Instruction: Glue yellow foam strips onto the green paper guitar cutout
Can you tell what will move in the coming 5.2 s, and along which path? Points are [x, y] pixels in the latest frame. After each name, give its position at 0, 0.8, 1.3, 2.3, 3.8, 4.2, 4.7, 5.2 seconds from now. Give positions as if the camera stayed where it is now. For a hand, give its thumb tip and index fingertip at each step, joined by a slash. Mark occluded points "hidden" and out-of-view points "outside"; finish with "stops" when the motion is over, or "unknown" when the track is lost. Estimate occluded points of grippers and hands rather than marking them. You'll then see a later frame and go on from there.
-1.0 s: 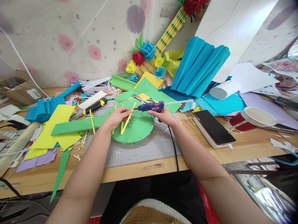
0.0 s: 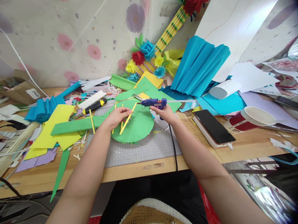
blue hot glue gun: [155, 103] [169, 108] [171, 109] stops
yellow foam strip: [128, 119] [122, 109] [125, 116] [130, 118] stops
left hand: [134, 112]/[132, 114] [123, 101]/[121, 102] [132, 109]/[127, 109] [133, 113]/[129, 114] [132, 115]/[129, 114] stops
right hand: [149, 107]/[151, 109] [164, 111]/[167, 112] [166, 114]/[174, 110] [135, 100]/[134, 101] [140, 107]/[136, 107] [140, 107]/[136, 107] [140, 107]/[135, 107] [138, 109]/[134, 109]

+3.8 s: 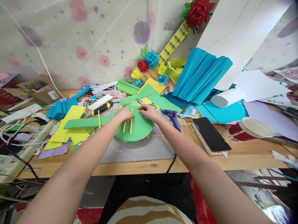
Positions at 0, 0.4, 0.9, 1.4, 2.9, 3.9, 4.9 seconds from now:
left hand: [134, 118]/[132, 117] [134, 118]/[131, 118] [135, 118]/[131, 118] [135, 118]/[132, 118] [132, 125]/[125, 113] [132, 136]/[130, 118] [133, 136]/[133, 119]
right hand: [142, 111]/[139, 110] [142, 111]/[139, 110] [142, 111]/[138, 111] [140, 112]/[137, 112] [138, 118]/[130, 115] [140, 113]/[134, 109] [136, 113]/[131, 110]

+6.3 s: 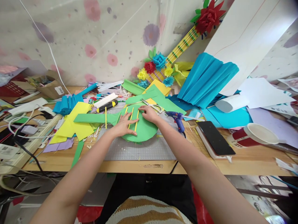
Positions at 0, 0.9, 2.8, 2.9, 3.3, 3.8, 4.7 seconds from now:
yellow foam strip: [106, 118] [106, 118] [106, 118] [108, 116] [144, 121] stops
left hand: [138, 135]/[138, 120] [137, 130]/[137, 120] [112, 118]/[107, 114] [115, 117]/[110, 112] [149, 123]/[145, 117] [146, 123]/[145, 121] [144, 124]/[144, 122]
right hand: [144, 113]/[137, 110] [139, 115]/[136, 110] [151, 116]/[152, 108] stops

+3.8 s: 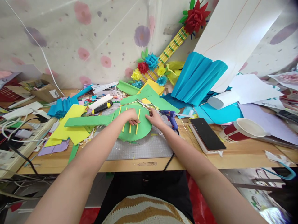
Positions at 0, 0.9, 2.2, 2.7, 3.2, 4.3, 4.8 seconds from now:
blue hot glue gun: [170, 115] [170, 115] [170, 115] [171, 116] [172, 104] [149, 116] [149, 113]
yellow foam strip: [138, 121] [137, 121] [137, 121] [132, 110] [133, 113] stops
left hand: [140, 123]/[139, 121] [138, 124]/[138, 122] [138, 123]/[136, 119] [135, 111]/[133, 111] [136, 113]/[132, 114] stops
right hand: [146, 116]/[147, 108] [146, 116]/[147, 108] [150, 117]/[150, 113] [171, 122]/[179, 123] [167, 111]/[166, 112] [148, 121]/[153, 124] [147, 119]/[153, 122]

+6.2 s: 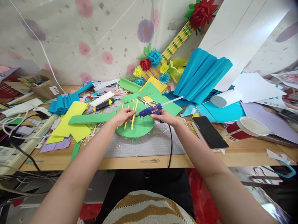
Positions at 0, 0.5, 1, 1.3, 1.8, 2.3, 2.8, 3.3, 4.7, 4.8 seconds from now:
blue hot glue gun: [152, 110] [153, 109] [155, 107] [156, 106] [157, 105] [158, 104] [160, 103] [165, 101] [173, 111] [173, 111]
yellow foam strip: [135, 113] [135, 114] [135, 116] [135, 116] [135, 117] [135, 118] [135, 118] [135, 117] [139, 115] [141, 116]
left hand: [139, 112]/[134, 114] [139, 113]/[134, 115] [139, 115]/[134, 117] [139, 115]/[134, 117] [139, 116]/[134, 118] [139, 117]/[134, 119] [140, 118]/[135, 119] [139, 117]/[134, 118] [146, 115]/[138, 116] [147, 117]/[139, 117]
right hand: [150, 115]/[157, 118] [151, 114]/[156, 118] [153, 111]/[158, 115] [153, 111]/[159, 115] [154, 109]/[160, 114] [155, 108]/[161, 113] [156, 107]/[162, 113] [161, 105]/[165, 110] [162, 116]/[169, 121] [153, 111]/[159, 116]

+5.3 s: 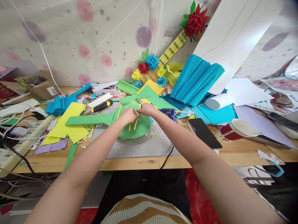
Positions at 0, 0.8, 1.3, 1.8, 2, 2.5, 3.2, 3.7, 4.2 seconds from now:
left hand: [142, 119]/[136, 119] [139, 115]/[132, 117] [127, 111]/[124, 113] [129, 112]/[125, 114] [129, 113]/[125, 114] [129, 112]/[126, 114] [129, 113]/[126, 114] [133, 112]/[133, 111] [140, 117]/[140, 111]
right hand: [137, 111]/[141, 114] [138, 113]/[141, 117] [137, 114]/[140, 117] [138, 115]/[140, 117] [137, 115]/[140, 117] [137, 116]/[140, 117] [136, 117]/[140, 118] [141, 104]/[144, 109] [145, 111]/[144, 106]

